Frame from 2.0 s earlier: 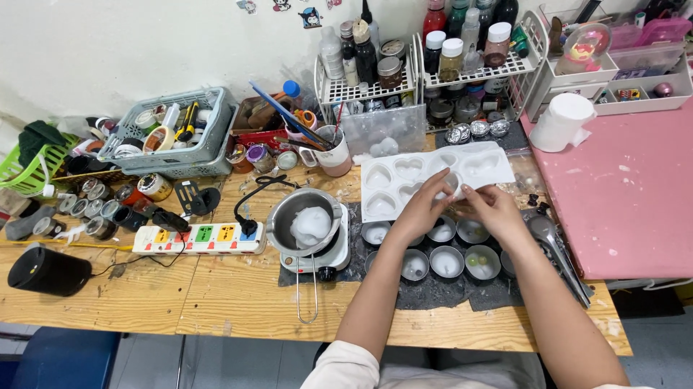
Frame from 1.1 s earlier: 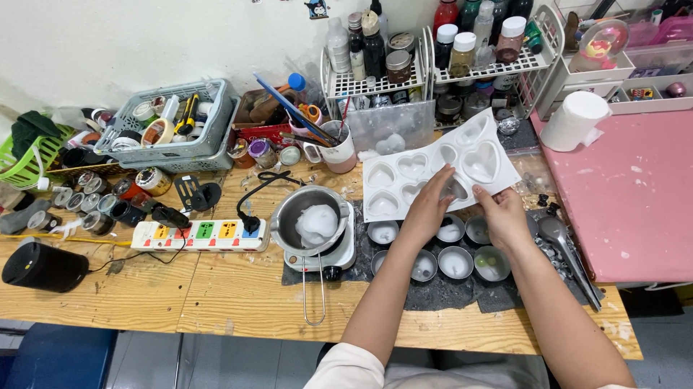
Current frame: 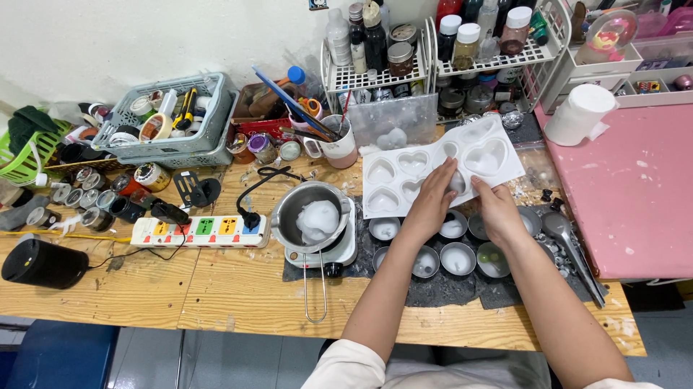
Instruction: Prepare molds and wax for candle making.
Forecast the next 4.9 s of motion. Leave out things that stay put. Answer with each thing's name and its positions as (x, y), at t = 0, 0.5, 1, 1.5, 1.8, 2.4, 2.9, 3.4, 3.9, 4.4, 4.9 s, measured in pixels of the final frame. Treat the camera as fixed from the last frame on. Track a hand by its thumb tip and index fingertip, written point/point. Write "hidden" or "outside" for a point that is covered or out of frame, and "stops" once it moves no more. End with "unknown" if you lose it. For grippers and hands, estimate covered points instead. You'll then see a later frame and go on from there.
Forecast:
left hand: (456, 194)/(455, 160) (456, 194)/(456, 166) (458, 194)/(455, 172) (457, 192)/(451, 180) (457, 193)/(458, 172) (459, 198)/(451, 180) (456, 195)/(450, 176) (456, 195)/(454, 167) (462, 186)/(445, 178) (452, 188)/(448, 187) (446, 194)/(439, 196)
right hand: (475, 179)/(465, 177) (477, 179)/(468, 173) (479, 180)/(468, 177) (482, 179)/(472, 176) (486, 179)/(475, 174) (471, 191)/(470, 185) (472, 196)/(473, 194) (475, 192)/(476, 187) (472, 191)/(471, 184) (473, 188)/(470, 190) (476, 190)/(476, 190)

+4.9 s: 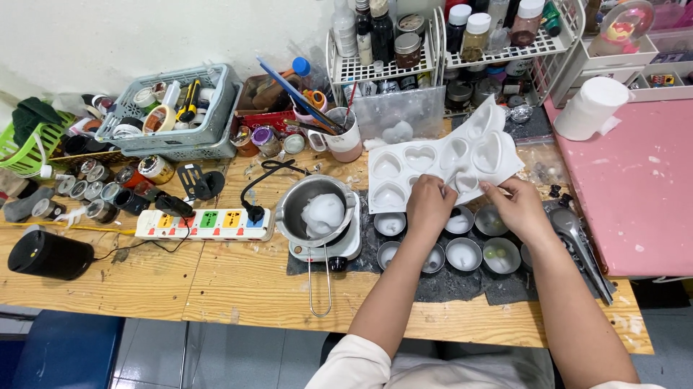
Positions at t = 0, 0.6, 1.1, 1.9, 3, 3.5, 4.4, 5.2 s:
translucent heart-shaped wax piece: (450, 185) (450, 184) (453, 186) (459, 188) (486, 165) (392, 195) (315, 210) hidden
left hand: (451, 190)/(444, 192) (443, 186)/(440, 187) (444, 182)/(440, 182) (463, 196)/(458, 187) (449, 197)/(450, 180) (446, 192)/(449, 167) (448, 200)/(444, 165) (449, 198)/(443, 164)
right hand: (482, 186)/(482, 187) (487, 190)/(501, 190) (477, 198)/(473, 182) (468, 189)/(462, 180) (499, 179)/(504, 167) (407, 198)/(401, 189) (439, 157)/(438, 146) (470, 184)/(467, 180)

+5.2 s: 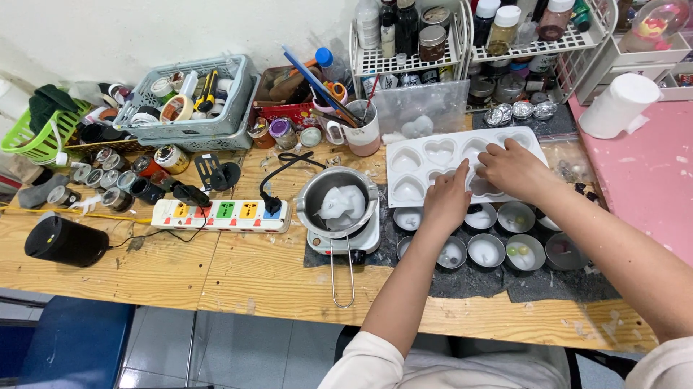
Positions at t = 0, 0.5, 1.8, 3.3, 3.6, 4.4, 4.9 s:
left hand: (470, 195)/(465, 161) (471, 194)/(464, 160) (473, 195)/(469, 166) (470, 181)/(463, 159) (485, 178)/(491, 170) (514, 230)/(517, 226) (512, 278)/(502, 239)
right hand: (493, 181)/(489, 177) (493, 185)/(493, 176) (496, 189)/(492, 176) (421, 168)/(426, 174) (515, 197)/(513, 189) (521, 242)/(560, 221) (541, 281)/(568, 242)

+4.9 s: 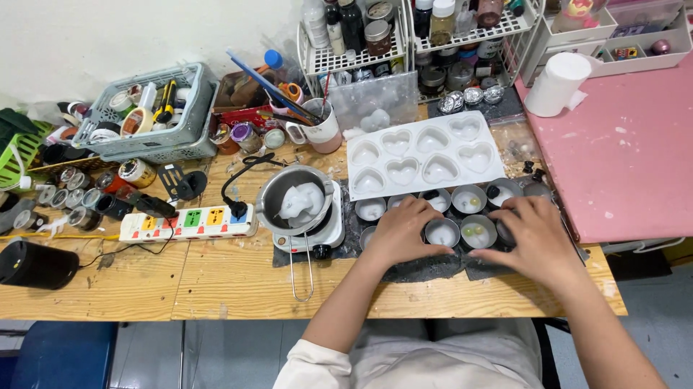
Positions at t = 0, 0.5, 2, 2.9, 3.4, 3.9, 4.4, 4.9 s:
small round metal cup: (442, 233) (442, 233) (442, 229) (444, 227) (447, 224) (446, 222) (449, 219) (475, 200)
left hand: (448, 255)/(439, 221) (457, 252)/(453, 212) (428, 249)/(422, 216) (425, 247)/(418, 214) (429, 248)/(421, 220) (427, 249)/(421, 223) (427, 250)/(422, 222) (428, 260)/(440, 225)
right hand: (475, 255)/(498, 217) (473, 252)/(493, 217) (438, 249)/(444, 213) (436, 241)/(444, 209) (440, 239)/(447, 210) (442, 234)/(445, 205) (447, 230)/(447, 203) (481, 210)/(481, 183)

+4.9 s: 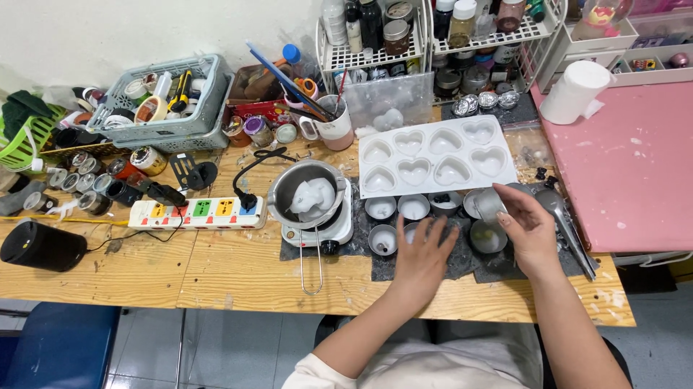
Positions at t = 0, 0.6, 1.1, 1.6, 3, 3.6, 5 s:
small round metal cup: (489, 204) (492, 211) (479, 211) (447, 200) (414, 189) (408, 183) (406, 196)
metal spoon: (565, 227) (565, 227) (565, 227) hidden (481, 181) (437, 173) (442, 225)
small white wax lump: hidden hidden (478, 214) (445, 202) (413, 191) hidden hidden
left hand: (440, 262)/(454, 227) (468, 286)/(462, 247) (441, 207)/(448, 197) (426, 184)/(451, 189) (390, 175)/(430, 180) (382, 177)/(408, 169) (379, 180)/(409, 181)
right hand: (497, 215)/(499, 187) (496, 218)/(498, 191) (468, 233)/(496, 189) (519, 203)/(524, 186) (463, 171)/(460, 155) (419, 181)/(412, 166) (419, 209)/(403, 186)

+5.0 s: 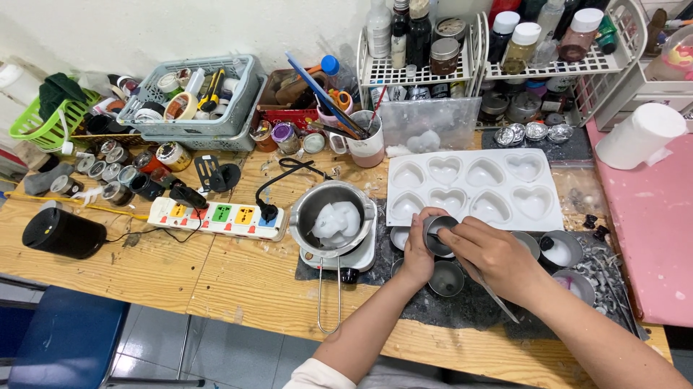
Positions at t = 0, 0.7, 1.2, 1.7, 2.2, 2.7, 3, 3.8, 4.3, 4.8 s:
small round metal cup: (441, 234) (444, 238) (445, 238) (448, 244) (445, 236) (445, 230) (441, 226) (432, 227) (438, 218) hidden
metal spoon: (484, 284) (458, 230) (457, 230) (487, 287) (493, 247) (504, 217) (501, 209) (500, 221) (379, 218) (384, 202)
small white wax lump: hidden hidden hidden hidden hidden hidden (449, 224) (430, 217) (338, 219) hidden
left hand: (412, 214)/(445, 218) (423, 224)/(446, 221) (429, 220)/(451, 229) (438, 224)/(463, 230) (428, 220)/(449, 220) (424, 221)/(442, 207) (409, 212)/(430, 206) (404, 217)/(429, 211) (430, 232)/(432, 222) (409, 210)/(435, 213)
right hand: (457, 258)/(442, 231) (462, 258)/(449, 238) (464, 256)/(449, 236) (472, 268)/(447, 246) (462, 239)/(455, 229) (463, 224)/(455, 220) (463, 215)/(454, 217) (442, 204)/(441, 207) (345, 214)/(339, 202) (364, 207)/(365, 198)

